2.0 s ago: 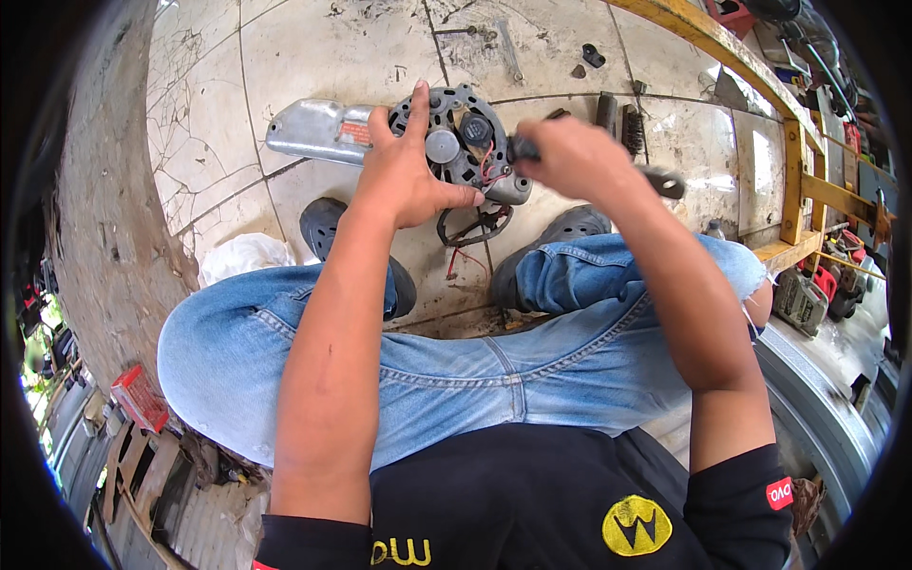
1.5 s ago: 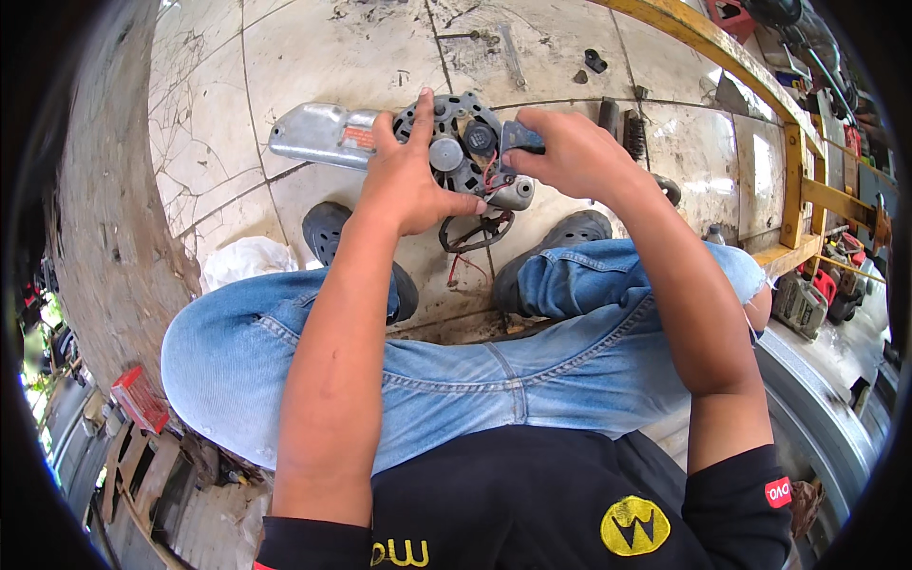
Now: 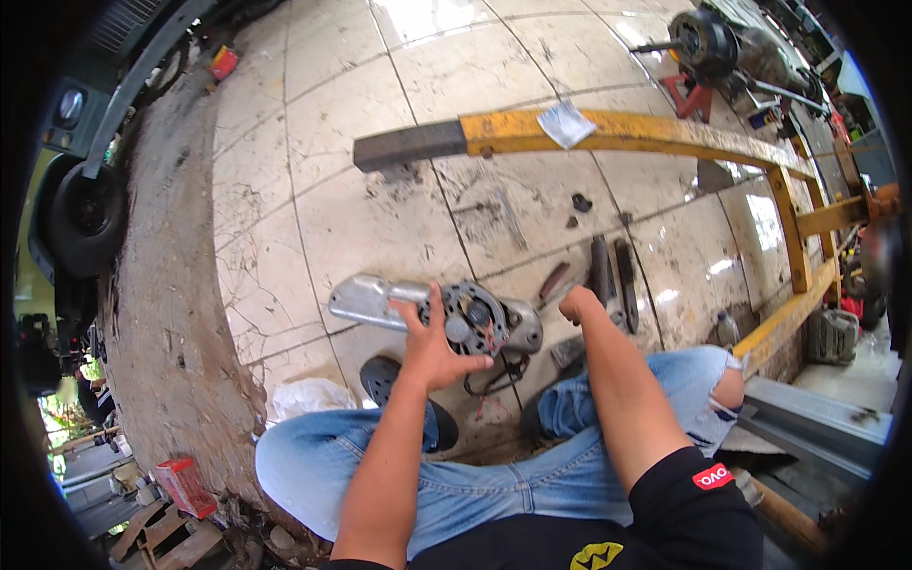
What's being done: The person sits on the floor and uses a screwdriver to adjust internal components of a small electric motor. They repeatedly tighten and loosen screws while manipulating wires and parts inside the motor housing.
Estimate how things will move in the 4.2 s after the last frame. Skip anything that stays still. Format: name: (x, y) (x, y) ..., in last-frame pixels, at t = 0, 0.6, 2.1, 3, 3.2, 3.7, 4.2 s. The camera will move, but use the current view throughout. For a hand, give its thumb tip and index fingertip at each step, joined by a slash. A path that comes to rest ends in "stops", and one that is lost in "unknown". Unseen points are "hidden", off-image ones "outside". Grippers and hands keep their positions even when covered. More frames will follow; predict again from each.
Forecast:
thin gray-handled brush tool: hidden hidden (520, 278) (528, 275) (538, 258) (521, 278) (541, 261)
right hand: (569, 308)/(571, 312) (555, 276)/(559, 282) (503, 307)/(515, 313) (510, 302)/(518, 306) (520, 271)/(528, 277) (503, 298)/(517, 303) (520, 276)/(528, 282)

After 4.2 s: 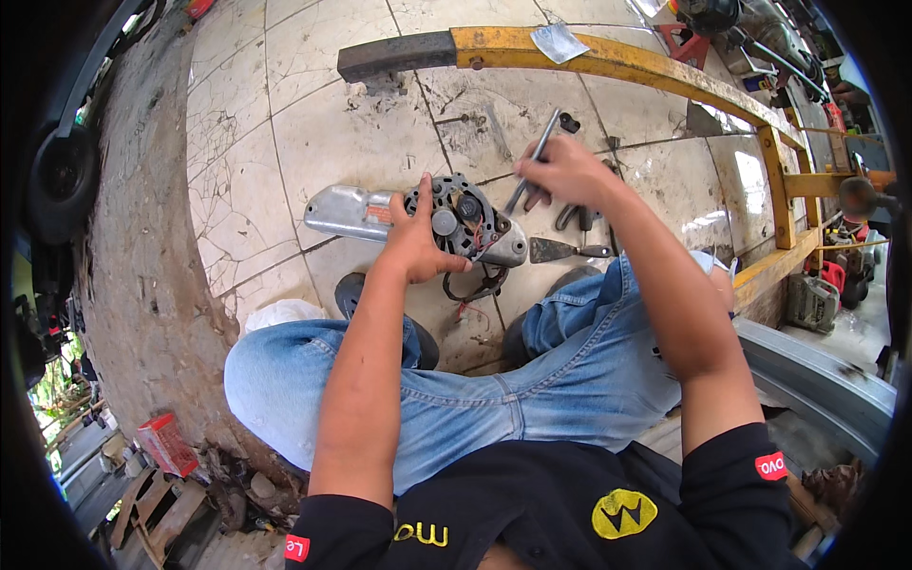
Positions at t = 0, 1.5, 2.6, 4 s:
thin gray-handled brush tool: (533, 160) (510, 177) (521, 155) (528, 125)
right hand: (512, 172)/(518, 181) (494, 192)/(504, 203) (508, 155)/(515, 170) (504, 129)/(509, 144)

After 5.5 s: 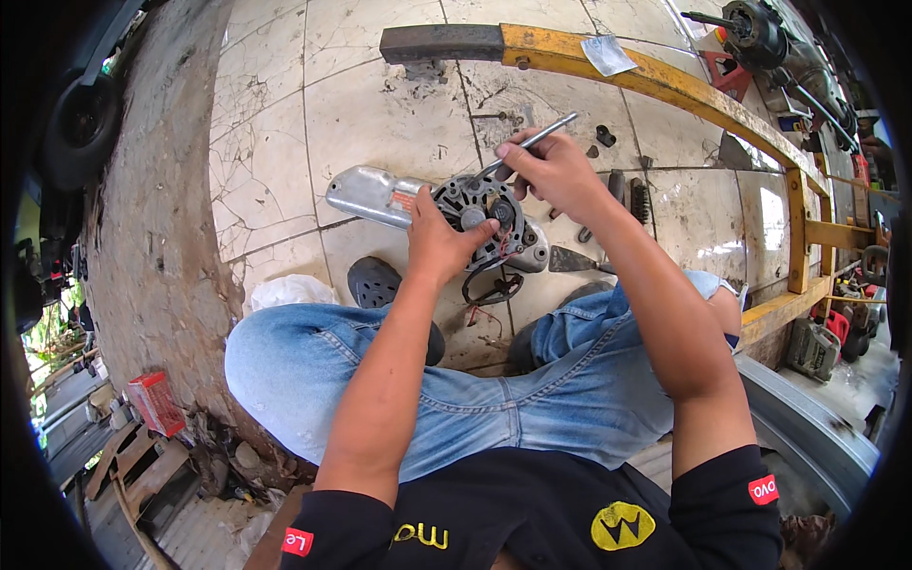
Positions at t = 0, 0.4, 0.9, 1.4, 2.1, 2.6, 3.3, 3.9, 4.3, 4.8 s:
thin gray-handled brush tool: (527, 144) (542, 139) (539, 160) (558, 154) (537, 164) (576, 137) (578, 159) (538, 209) (555, 196) (578, 173)
left hand: (493, 228)/(422, 189) (496, 239)/(454, 185) (490, 239)/(444, 179) (486, 236)/(446, 173) (476, 242)/(460, 167) (474, 244)/(455, 165) (478, 239)/(450, 165) (489, 233)/(432, 169) (494, 230)/(432, 177) (495, 225)/(427, 181)
right hand: (500, 147)/(502, 159) (514, 137)/(516, 148) (524, 166)/(531, 176) (539, 155)/(547, 169) (522, 168)/(533, 182) (556, 137)/(560, 153) (555, 167)/(557, 177) (524, 207)/(529, 219) (538, 201)/(543, 209) (566, 169)/(567, 181)

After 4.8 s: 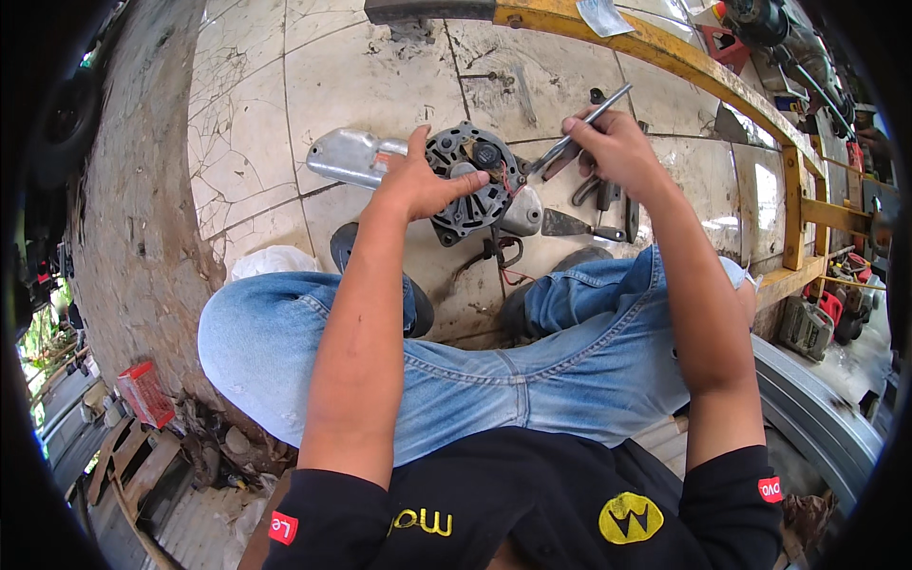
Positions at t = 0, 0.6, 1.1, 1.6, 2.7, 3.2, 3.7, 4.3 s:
thin gray-handled brush tool: (577, 128) (525, 203) (564, 194) (564, 138) (546, 176) (573, 150) (594, 147) (548, 172)
left hand: (487, 182)/(413, 139) (472, 144)/(433, 133) (474, 145)/(446, 134) (473, 143)/(449, 137) (466, 140)/(433, 137) (454, 140)/(434, 137) stops
right hand: (565, 123)/(564, 137) (514, 219)/(531, 216) (577, 203)/(572, 197) (567, 143)/(566, 136) (526, 178)/(519, 165) (543, 161)/(538, 152) (561, 152)/(554, 143) (522, 180)/(514, 171)

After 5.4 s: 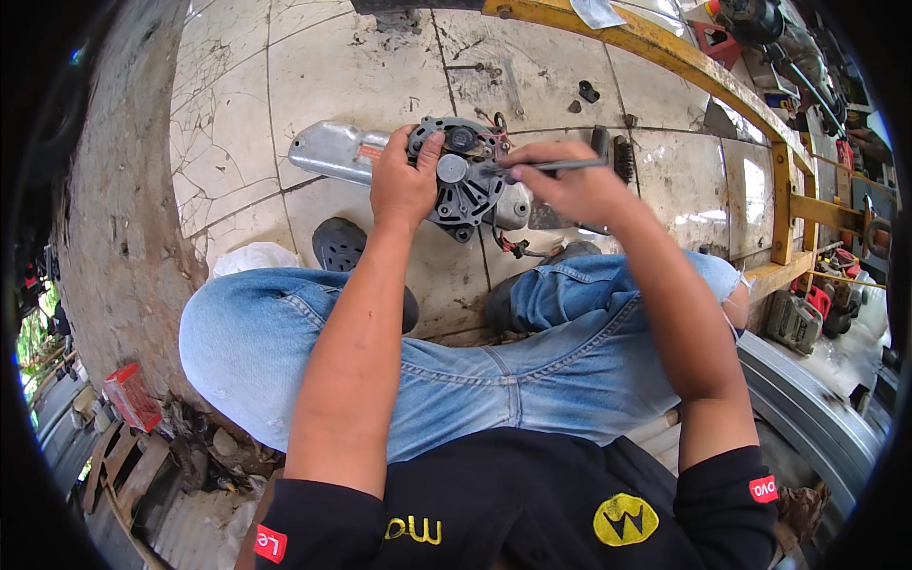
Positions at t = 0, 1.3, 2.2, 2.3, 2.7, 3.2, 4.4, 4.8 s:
thin gray-handled brush tool: (544, 165) (528, 152) (528, 171) (526, 161) (525, 154) (512, 216) (526, 196) (530, 185)
right hand: (515, 175)/(504, 166) (491, 161)/(492, 159) (499, 179)/(493, 176) (497, 171)/(489, 167) (489, 175)/(487, 177) (485, 198)/(482, 182) (502, 196)/(493, 188) (501, 189)/(492, 183)

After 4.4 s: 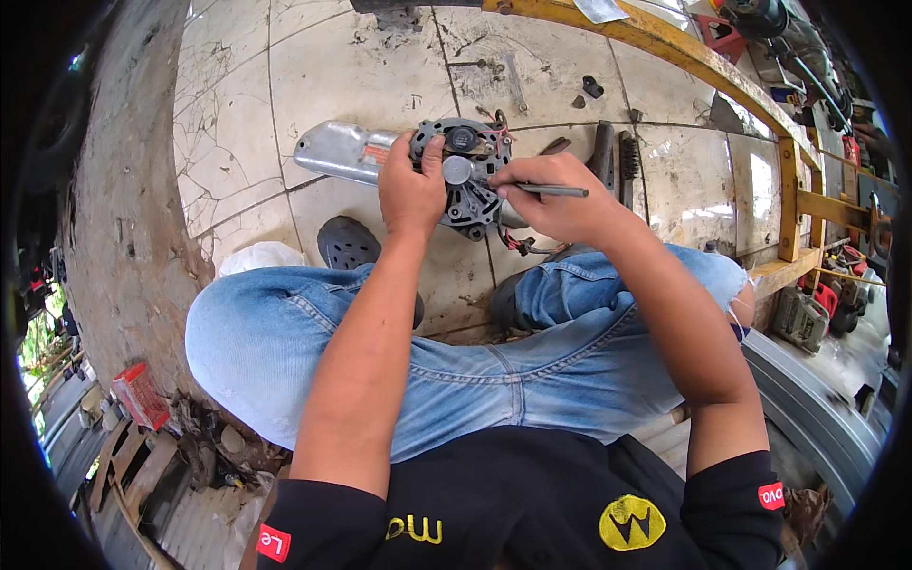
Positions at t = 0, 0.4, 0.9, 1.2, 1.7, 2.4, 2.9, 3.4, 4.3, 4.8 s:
round vented alternator with wires: (460, 171) (462, 162) (465, 166) (460, 164) (451, 162) (427, 159) (420, 152) (432, 147) (455, 138) (442, 138)
dark-handled scraper: (549, 213) (549, 213) (549, 213) (549, 213) (549, 213) (549, 213) (558, 189) (547, 147) (296, 161) (275, 166)
thin gray-handled brush tool: (532, 187) (535, 176) (540, 167) (591, 130) (567, 157) (561, 134) (561, 134) (561, 134) hidden hidden
long silver valve cover with orange label: (368, 157) (368, 157) (368, 157) (368, 157) (368, 157) (357, 148) (342, 153) stops
left hand: (440, 136)/(411, 135) (440, 127)/(414, 128) (446, 132)/(420, 131) (439, 127)/(415, 128) (423, 133)/(401, 132) (395, 133)/(380, 121) (393, 123)/(383, 114) (409, 115)/(398, 110) (443, 109)/(414, 101) (433, 107)/(407, 99)
right hand: (507, 187)/(498, 179) (506, 180)/(497, 174) (508, 175)/(504, 170) (551, 126)/(543, 128) (555, 171)/(570, 190) (511, 185)/(515, 194) (568, 217)/(570, 214) (579, 177)/(574, 153) (488, 141)/(490, 118) (477, 151)/(474, 115)

